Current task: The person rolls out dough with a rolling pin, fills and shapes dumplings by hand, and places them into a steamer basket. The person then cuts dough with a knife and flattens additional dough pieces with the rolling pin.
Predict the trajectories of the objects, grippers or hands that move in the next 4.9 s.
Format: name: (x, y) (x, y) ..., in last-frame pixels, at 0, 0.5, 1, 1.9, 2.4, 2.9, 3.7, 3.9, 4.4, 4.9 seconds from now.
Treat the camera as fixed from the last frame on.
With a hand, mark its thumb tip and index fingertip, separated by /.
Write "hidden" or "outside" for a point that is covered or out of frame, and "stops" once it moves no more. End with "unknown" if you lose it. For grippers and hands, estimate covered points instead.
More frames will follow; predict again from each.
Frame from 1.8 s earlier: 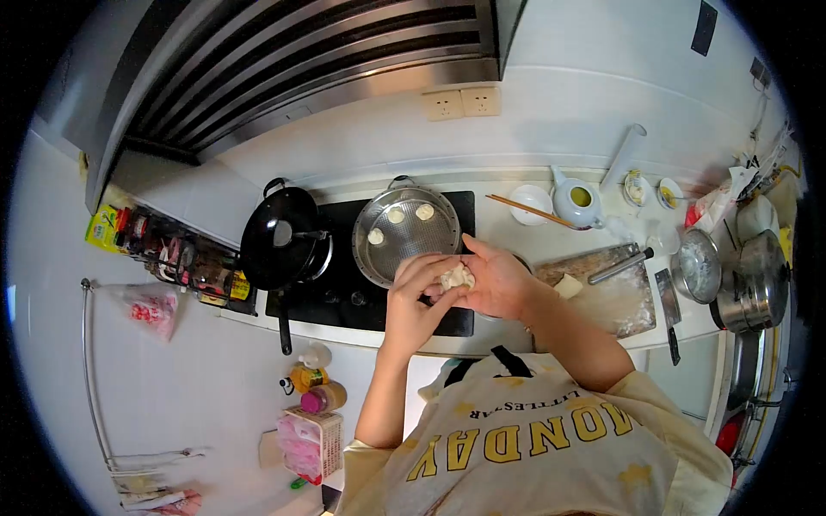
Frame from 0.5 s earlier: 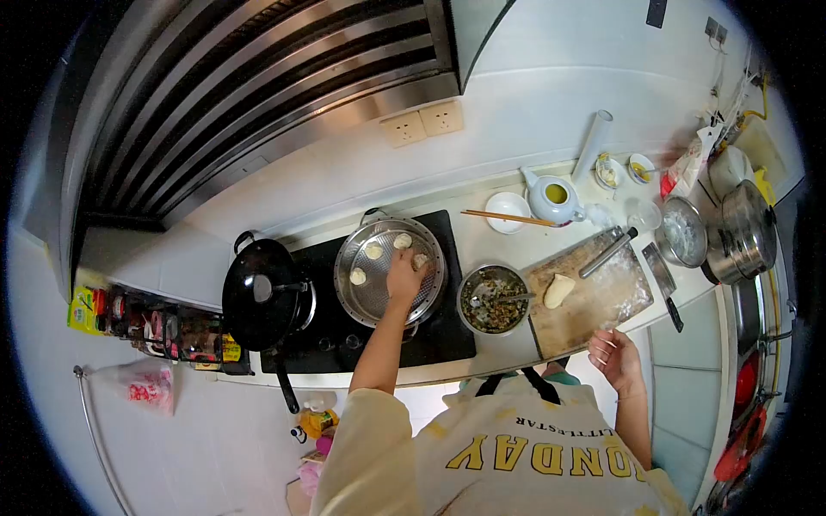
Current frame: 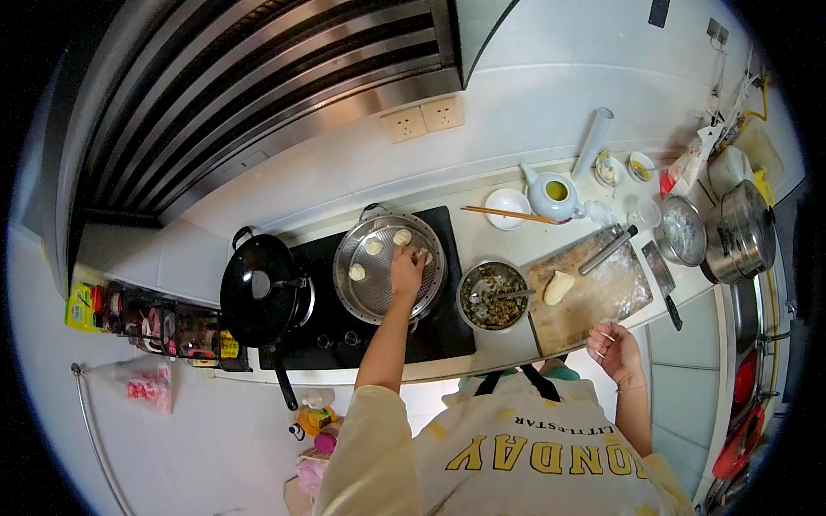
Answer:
cleaver with black handle: (659, 277) (659, 277) (659, 273) (664, 283) (655, 298) (613, 298) (604, 298) (596, 300) (653, 298) (662, 277)
thick lump of dough: (558, 288) (558, 288) (558, 288) (565, 281) (585, 305) (584, 306) (582, 309) (579, 308) (561, 288) (559, 297)
left hand: (423, 256)/(417, 249) (422, 310)/(422, 305) (545, 309)/(543, 301) (570, 298)/(562, 275) (587, 299)/(578, 301) (599, 308)/(586, 300) (593, 309)/(589, 297) (595, 311)/(592, 296) (587, 301)/(592, 282) (602, 298)/(592, 298)
right hand: (613, 322)/(603, 328) (632, 315)/(625, 318) (669, 313)/(675, 302) (673, 315)/(673, 312) (659, 310)/(659, 318) (629, 315)/(632, 330) (622, 317)/(627, 331) (613, 318)/(619, 330) (664, 306)/(667, 311) (667, 301)/(672, 297)

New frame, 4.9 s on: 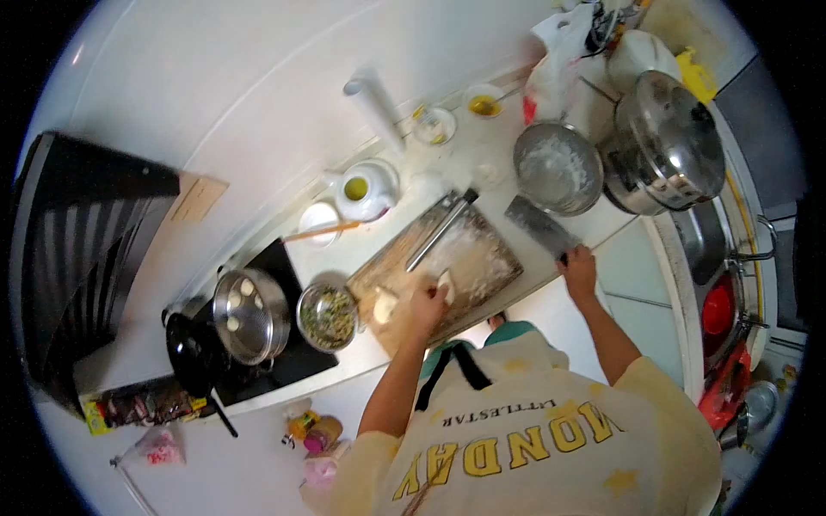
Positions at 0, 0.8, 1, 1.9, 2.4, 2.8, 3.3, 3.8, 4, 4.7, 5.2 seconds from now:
steel rolling pin: (441, 230) (450, 236) (458, 236) (462, 279) (459, 269) (469, 285) (452, 260) (468, 275) (463, 276) (483, 237) (478, 251)
small dough piece (dumpling wrapper): (445, 286) (442, 283) (453, 276) hidden hidden (460, 286) (443, 262) (457, 268) (457, 268) (465, 279) (454, 255)
left hand: (440, 291)/(431, 292) (448, 286)/(432, 285) (457, 281)/(448, 285) (441, 279)/(422, 257) (437, 260)/(414, 241) (453, 294)/(433, 273) (426, 248)/(401, 231) (453, 293)/(456, 276) (454, 295)/(455, 282) (452, 274)/(451, 268) (419, 259)/(409, 249)
right hand: (556, 260)/(564, 253) (467, 238)/(458, 227) (485, 248)/(481, 233) (469, 289)/(457, 264) (456, 253)/(455, 223) (471, 292)/(475, 262) (442, 242)/(447, 209) (486, 279)/(475, 256) (487, 276)/(475, 262) (493, 260)/(491, 265) (505, 258)/(497, 241)

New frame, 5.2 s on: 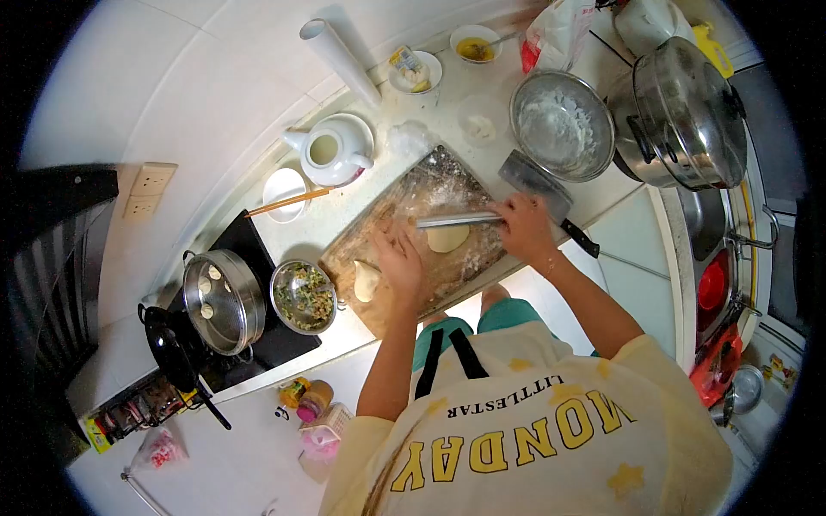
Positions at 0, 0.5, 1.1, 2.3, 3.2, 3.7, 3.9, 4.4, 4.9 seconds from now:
steel rolling pin: (471, 218) (459, 226) (460, 231) (529, 253) (490, 205) (455, 221) stops
small dough piece (dumpling wrapper): (447, 236) (447, 236) (447, 236) (452, 236) (458, 237) (426, 265) (385, 274) (294, 378) (314, 399)
left hand: (402, 232)/(390, 220) (435, 217)/(416, 190) (440, 234)/(418, 207) (436, 223)/(429, 214) (446, 244)/(441, 241) (393, 256)/(415, 250) (389, 273)/(392, 265) (296, 342)/(309, 346) (297, 372)/(320, 354)
right hand: (504, 228)/(494, 208) (460, 214)/(468, 181) (457, 233)/(468, 197) (554, 269)/(553, 260) (516, 236)/(515, 209) (433, 245)/(426, 254) (399, 249)/(394, 250) (291, 341)/(299, 326) (310, 355)/(308, 346)

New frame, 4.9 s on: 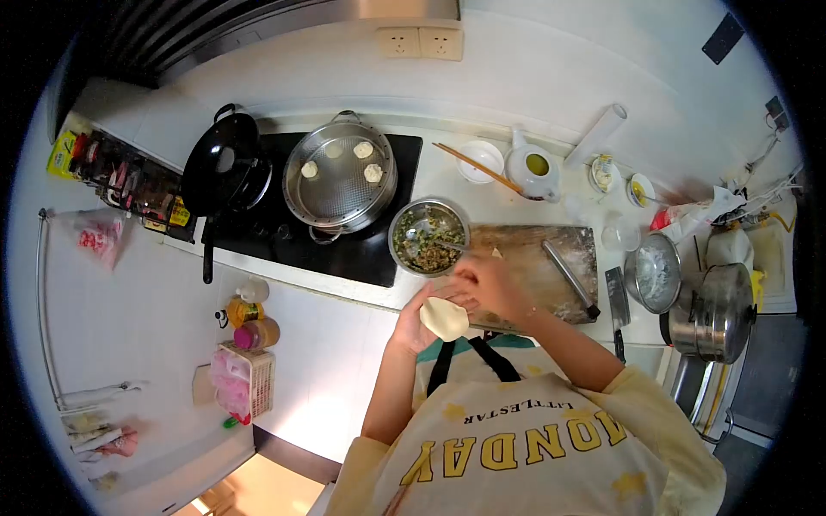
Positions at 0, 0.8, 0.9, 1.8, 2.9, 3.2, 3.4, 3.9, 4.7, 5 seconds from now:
small dough piece (dumpling wrapper): (444, 317) (391, 278) (379, 275) (378, 290) (394, 258) (403, 246) (402, 242) (392, 241) (405, 273) (475, 294)
left hand: (423, 285)/(456, 287) (373, 264)/(386, 267) (356, 263)/(374, 261) (375, 286)/(379, 279) (392, 268)/(396, 247) (400, 258)/(405, 235) (398, 258)/(404, 232) (389, 262)/(394, 226) (381, 260)/(407, 255) (464, 276)/(477, 276)
right hand: (458, 280)/(461, 272) (450, 247)/(460, 253) (442, 244)/(452, 247) (448, 273)/(450, 271) (453, 253)/(450, 264) (459, 268)/(457, 255) (466, 279)/(453, 251) (465, 271)/(448, 251) (453, 253)/(464, 246) (489, 282)/(485, 281)

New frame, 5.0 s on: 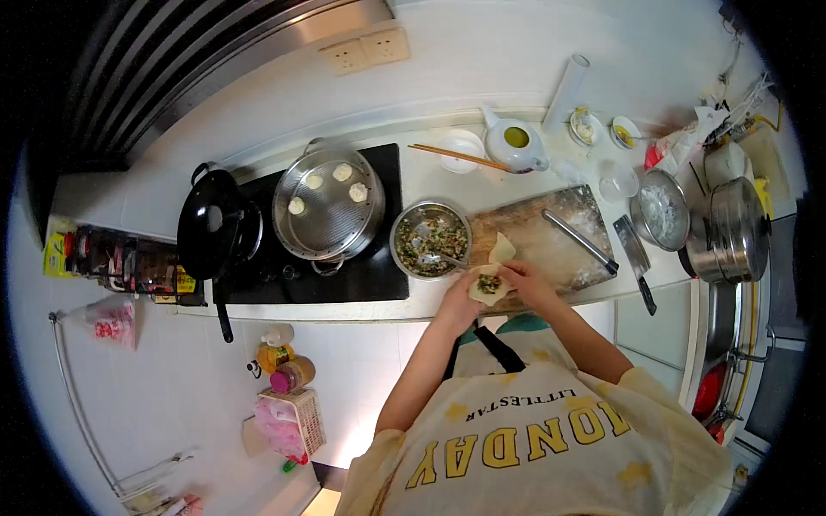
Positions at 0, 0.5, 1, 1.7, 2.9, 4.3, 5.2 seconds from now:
small dough piece (dumpling wrapper): (489, 284) (548, 272) (544, 269) (543, 271) (544, 267) stops
left hand: (474, 269)/(487, 266) (541, 257)/(537, 259) stops
right hand: (500, 268)/(496, 268) (560, 259)/(557, 257) (551, 258)/(551, 252) (545, 256)/(544, 253) (549, 256)/(549, 253) stops

